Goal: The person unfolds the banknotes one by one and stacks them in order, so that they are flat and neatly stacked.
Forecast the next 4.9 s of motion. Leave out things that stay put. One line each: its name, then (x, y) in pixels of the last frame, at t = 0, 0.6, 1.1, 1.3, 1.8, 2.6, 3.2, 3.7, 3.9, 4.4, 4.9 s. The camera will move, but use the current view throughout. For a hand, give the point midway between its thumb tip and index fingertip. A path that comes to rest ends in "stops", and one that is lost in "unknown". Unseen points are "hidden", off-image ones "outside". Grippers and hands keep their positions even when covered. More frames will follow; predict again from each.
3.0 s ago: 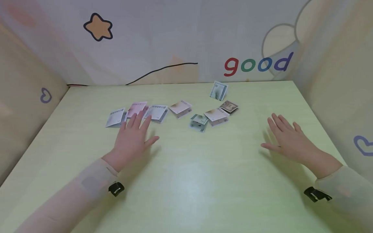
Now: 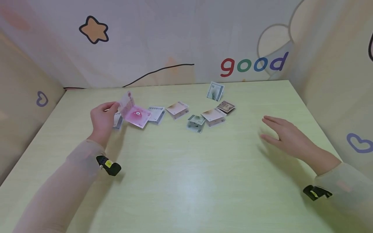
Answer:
pink 100 banknote: (133, 112) (134, 116) (144, 120) (147, 121) (161, 128) (191, 140) (201, 144) (206, 150) (205, 152) (206, 154) (210, 155)
left hand: (125, 103) (124, 108) (132, 112) (136, 113) (149, 118) (175, 134) (185, 141) (190, 145) (188, 142) (200, 165) unknown

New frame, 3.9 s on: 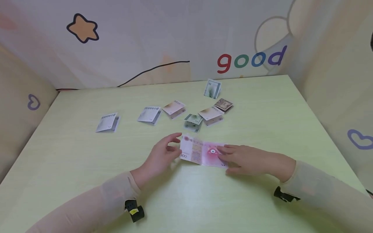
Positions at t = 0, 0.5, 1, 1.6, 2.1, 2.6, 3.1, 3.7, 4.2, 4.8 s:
pink 100 banknote: (203, 153) (203, 155) (208, 156) (207, 157) (208, 158) (208, 157) (208, 161) stops
left hand: (186, 143) (198, 165) unknown
right hand: (221, 161) (221, 160) (217, 160) (212, 156) (214, 158) (226, 162) stops

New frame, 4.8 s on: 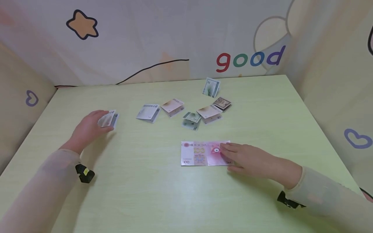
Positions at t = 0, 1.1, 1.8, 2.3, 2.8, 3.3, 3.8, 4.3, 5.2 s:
green 50 banknote: (108, 120) (106, 119) (114, 119) (137, 122) (165, 125) (185, 132) (192, 132) (195, 132) (196, 144)
left hand: (118, 120) (109, 116) (101, 109) (122, 111) (147, 115) (165, 120) (174, 123) (176, 127) (186, 143)
right hand: (223, 158) (224, 158) (224, 154) (220, 151) (216, 144) (204, 142) (205, 142) (207, 140) (211, 144)

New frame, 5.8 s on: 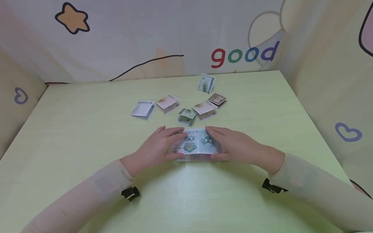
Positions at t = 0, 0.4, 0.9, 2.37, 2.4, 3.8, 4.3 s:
green 50 banknote: (197, 141) (199, 143) (201, 149) (202, 150) stops
left hand: (188, 144) (189, 145) (192, 149) (189, 163) (189, 163) (191, 164) (190, 166)

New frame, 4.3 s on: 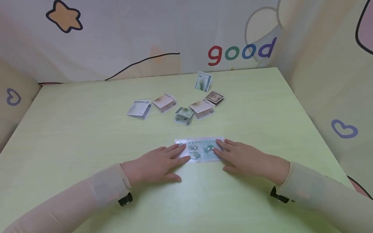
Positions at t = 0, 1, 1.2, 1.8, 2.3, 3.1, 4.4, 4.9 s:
green 50 banknote: (139, 109) (139, 109) (139, 109) (139, 109) (139, 109) (141, 109) (139, 115) (136, 120)
left hand: (188, 165) (177, 160) (172, 150) (155, 127) (145, 114) (147, 109) (146, 109) (140, 107)
right hand: (218, 157) (218, 158) (217, 157) (217, 154) (216, 152) (218, 149) stops

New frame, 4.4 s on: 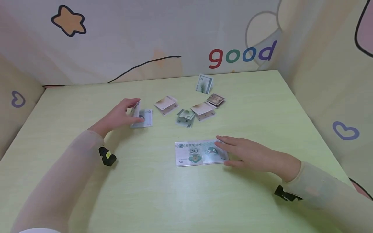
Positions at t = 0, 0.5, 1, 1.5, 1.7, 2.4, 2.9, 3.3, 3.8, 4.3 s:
green 50 banknote: (141, 116) (138, 121) (147, 122) (168, 129) (178, 133) (192, 136) (192, 136) (191, 139) (196, 143) (197, 148)
left hand: (147, 111) (142, 108) (147, 106) (166, 111) (175, 114) (190, 120) (185, 121) (182, 132) (186, 143) (189, 148)

